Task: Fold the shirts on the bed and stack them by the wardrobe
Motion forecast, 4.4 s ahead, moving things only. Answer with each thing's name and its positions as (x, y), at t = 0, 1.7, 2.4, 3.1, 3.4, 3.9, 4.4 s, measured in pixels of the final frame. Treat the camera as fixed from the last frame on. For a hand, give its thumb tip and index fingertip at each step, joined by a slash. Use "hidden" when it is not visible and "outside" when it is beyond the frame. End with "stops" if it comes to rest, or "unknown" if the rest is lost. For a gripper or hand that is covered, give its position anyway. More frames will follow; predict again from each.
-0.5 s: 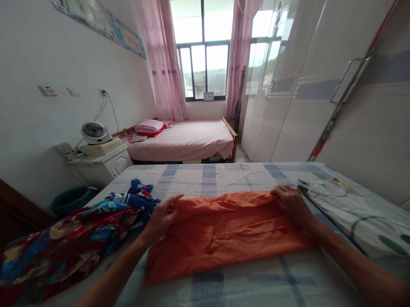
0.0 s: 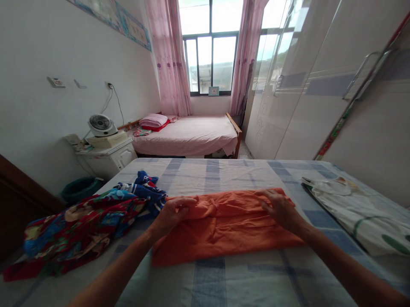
orange T-shirt: (225, 225) (224, 225) (269, 216) (273, 220) (270, 219) (271, 218) (268, 221)
left hand: (190, 209)/(198, 203) (185, 219)/(182, 226) (269, 184)/(268, 185) (240, 198)/(240, 192) (230, 190)/(231, 193) (259, 225)/(260, 206) (245, 234)/(246, 216)
right hand: (262, 201)/(254, 195) (268, 216)/(262, 202) (288, 200)/(266, 197) (303, 199)/(306, 186) (269, 211)/(266, 195) (265, 215)/(260, 199) (278, 207)/(274, 193)

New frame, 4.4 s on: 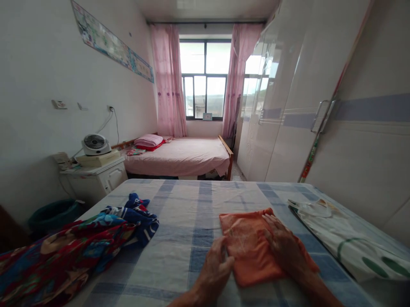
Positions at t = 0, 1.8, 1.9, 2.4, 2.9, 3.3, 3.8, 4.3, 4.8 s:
orange T-shirt: (258, 246) (305, 183) (313, 186) (335, 232) stops
blue basketball jersey: (138, 217) (138, 217) (138, 217) (138, 217) (138, 217) (139, 215) (189, 234) (201, 235) (204, 225)
left hand: (236, 261)/(237, 240) (220, 268)/(228, 272) (220, 268)/(228, 272) (218, 270)/(229, 275) (168, 226)/(174, 217) (142, 222)/(144, 222) (209, 254)/(215, 249) (167, 236)/(171, 224) (160, 223)/(165, 220)
right hand: (268, 230)/(263, 216) (326, 179)/(319, 174) (336, 184)/(327, 180) unknown

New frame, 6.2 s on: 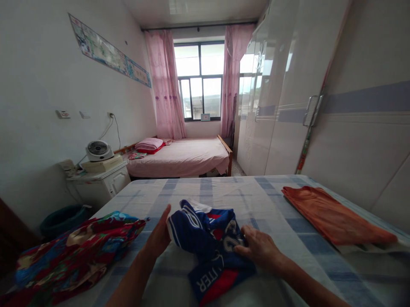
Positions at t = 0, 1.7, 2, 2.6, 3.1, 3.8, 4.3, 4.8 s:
blue basketball jersey: (213, 243) (214, 211) (215, 213) (219, 207) (225, 253) (222, 222) (219, 227) (226, 233)
left hand: (176, 208)/(182, 215) (170, 177)/(168, 172) (176, 259)/(185, 238) (158, 225)/(162, 223) (172, 203)/(168, 205) (174, 179)/(173, 181) (197, 252)/(204, 230) outside/(180, 284)
right hand: (238, 245)/(241, 240) (257, 177)/(259, 170) (264, 222)/(258, 209) (291, 196)/(290, 193) (265, 199)/(265, 197) (259, 175)/(261, 175) (246, 221)/(241, 210) (311, 255)/(321, 261)

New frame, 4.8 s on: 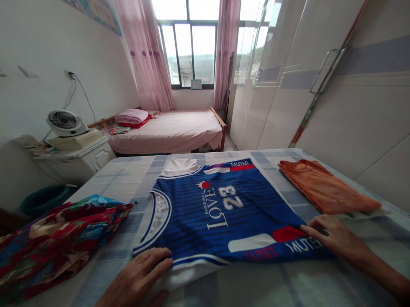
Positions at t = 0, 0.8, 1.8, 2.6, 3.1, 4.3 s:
left hand: (162, 287)/(174, 264) (150, 232)/(152, 227) (173, 212)/(180, 208) (169, 184)/(166, 175) (170, 183)/(166, 175) unknown
right hand: (304, 225)/(310, 229) (299, 195)/(301, 197) unknown

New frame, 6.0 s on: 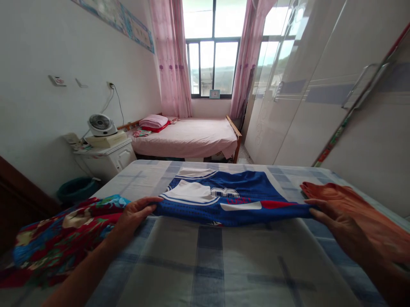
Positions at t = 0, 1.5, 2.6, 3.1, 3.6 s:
blue basketball jersey: (224, 198) (227, 214) (225, 213) (229, 221) (229, 222)
left hand: (158, 208)/(162, 202) (206, 236)/(211, 216) (185, 177)/(185, 175) (172, 210)/(185, 195) (177, 219)/(185, 207)
right hand: (308, 211)/(303, 205) (251, 222)/(246, 205) (266, 177)/(263, 177) (286, 204)/(279, 201) (287, 205)/(280, 202)

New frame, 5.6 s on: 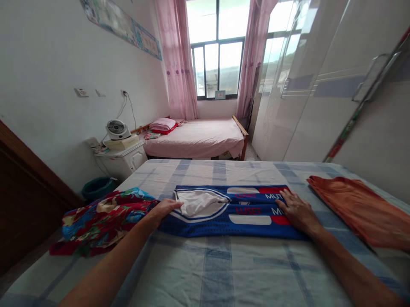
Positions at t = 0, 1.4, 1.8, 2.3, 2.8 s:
blue basketball jersey: (227, 211) (278, 212) stops
left hand: (187, 203)/(184, 209) (259, 202)/(259, 191) (260, 208)/(251, 194) (257, 200)/(252, 189) (276, 240)/(278, 220)

